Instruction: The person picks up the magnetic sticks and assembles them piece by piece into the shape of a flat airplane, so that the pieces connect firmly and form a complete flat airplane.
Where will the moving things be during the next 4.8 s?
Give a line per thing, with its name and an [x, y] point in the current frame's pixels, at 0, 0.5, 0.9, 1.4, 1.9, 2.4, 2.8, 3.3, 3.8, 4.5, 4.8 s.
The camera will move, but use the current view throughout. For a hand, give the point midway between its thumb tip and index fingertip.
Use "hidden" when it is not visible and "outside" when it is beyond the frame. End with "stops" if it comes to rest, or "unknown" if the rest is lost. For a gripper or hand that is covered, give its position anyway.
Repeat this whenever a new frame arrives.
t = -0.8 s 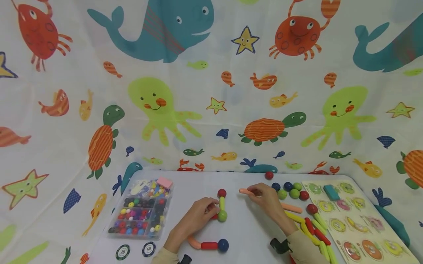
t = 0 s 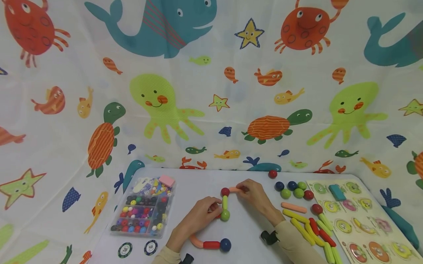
green magnetic ball: [286, 194] [286, 194] [286, 194] [286, 194] [287, 194] [288, 194] [280, 190] [257, 189] [247, 193] [244, 194] [243, 196]
left hand: [219, 209] [217, 215] [216, 215] [218, 212] [216, 201] [223, 192] [224, 187] [230, 188] [229, 191] [228, 189] [223, 188]
right hand: [232, 192] [231, 192] [236, 188] [273, 178] [281, 189] [281, 192] [273, 189] [251, 189] [242, 193] [241, 193] [259, 190]

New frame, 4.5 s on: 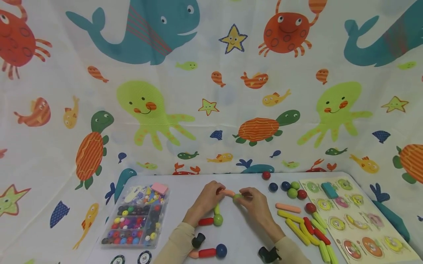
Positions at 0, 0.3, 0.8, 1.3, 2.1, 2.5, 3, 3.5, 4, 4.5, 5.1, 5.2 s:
straight pink magnetic stick: [288, 208] [288, 208] [288, 208] [287, 205] [263, 204] [247, 212] [241, 214] stops
left hand: [222, 193] [217, 192] [209, 197] [207, 203] [212, 204] [219, 204] [223, 210] [225, 216] stops
right hand: [235, 196] [253, 193] [283, 201] [282, 205] [258, 201] [244, 209] [238, 211] [235, 209] [245, 204] [297, 188] [309, 207] [309, 206]

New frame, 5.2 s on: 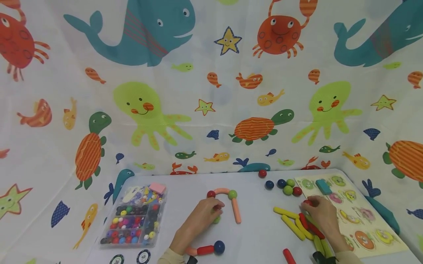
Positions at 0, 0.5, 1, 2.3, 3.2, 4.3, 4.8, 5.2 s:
red magnetic ball: [306, 203] [304, 202] [301, 201] [276, 201] [259, 195] [244, 224] stops
left hand: [221, 212] [227, 211] [227, 211] [227, 211] [234, 211] [235, 215] [233, 210] [216, 208]
right hand: [304, 202] [295, 192] [297, 201] [291, 199] [254, 196] [238, 226] [238, 227] [263, 213]

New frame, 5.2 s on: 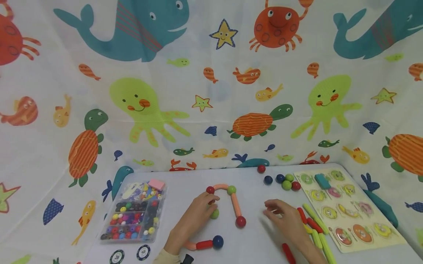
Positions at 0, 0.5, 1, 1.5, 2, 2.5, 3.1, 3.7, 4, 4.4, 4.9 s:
short red magnetic stick: [302, 215] [302, 215] [303, 213] [304, 206] [276, 200] [233, 205] [221, 208] [216, 206] stops
left hand: [215, 204] [213, 206] [212, 207] [212, 207] [213, 211] [214, 213] [213, 213] [217, 213] stops
right hand: [261, 209] [303, 213] [298, 216] [300, 207] [271, 201] [230, 209] [220, 214] [227, 211] [234, 216] [236, 223] [234, 216]

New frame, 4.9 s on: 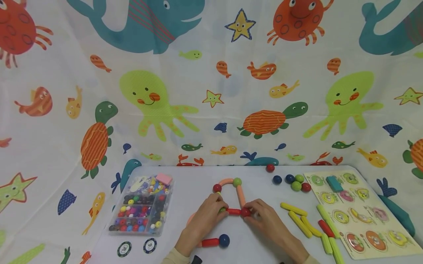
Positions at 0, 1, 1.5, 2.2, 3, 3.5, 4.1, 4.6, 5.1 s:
magnetic stick and ball assembly: [221, 210] [220, 211] [217, 207] [215, 194] stops
red magnetic ball: [246, 213] [245, 212] [242, 209] [237, 196] stops
left hand: [225, 213] [220, 243] [209, 241] [206, 223] [211, 219] stops
right hand: [241, 215] [243, 215] [238, 212] [235, 199] [238, 194] [280, 190] [327, 213] [318, 225] [316, 223]

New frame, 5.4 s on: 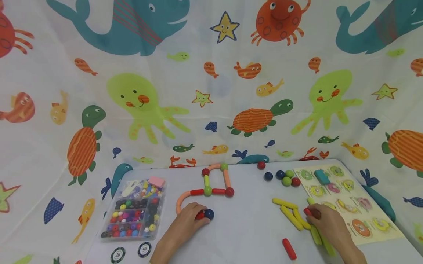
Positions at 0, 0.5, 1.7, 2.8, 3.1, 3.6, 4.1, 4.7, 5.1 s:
short red magnetic stick: [312, 213] [312, 199] [236, 212] [210, 228] stops
right hand: [305, 215] [305, 201] [228, 214] [205, 227] [204, 228] [220, 208] [265, 170] [262, 176] [260, 180]

